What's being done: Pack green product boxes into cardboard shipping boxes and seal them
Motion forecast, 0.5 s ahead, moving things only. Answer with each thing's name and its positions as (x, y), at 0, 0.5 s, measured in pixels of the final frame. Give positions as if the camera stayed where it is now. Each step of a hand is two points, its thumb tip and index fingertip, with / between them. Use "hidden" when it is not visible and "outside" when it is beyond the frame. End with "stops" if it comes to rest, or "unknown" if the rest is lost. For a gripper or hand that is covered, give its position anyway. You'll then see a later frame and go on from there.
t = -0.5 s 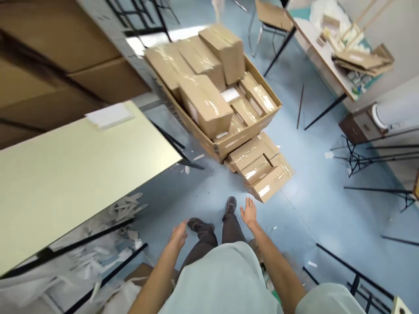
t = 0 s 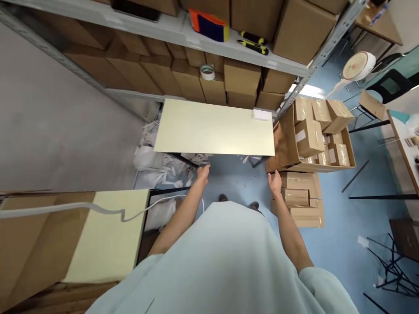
right hand: (270, 173)/(275, 171) (250, 159)/(258, 158)

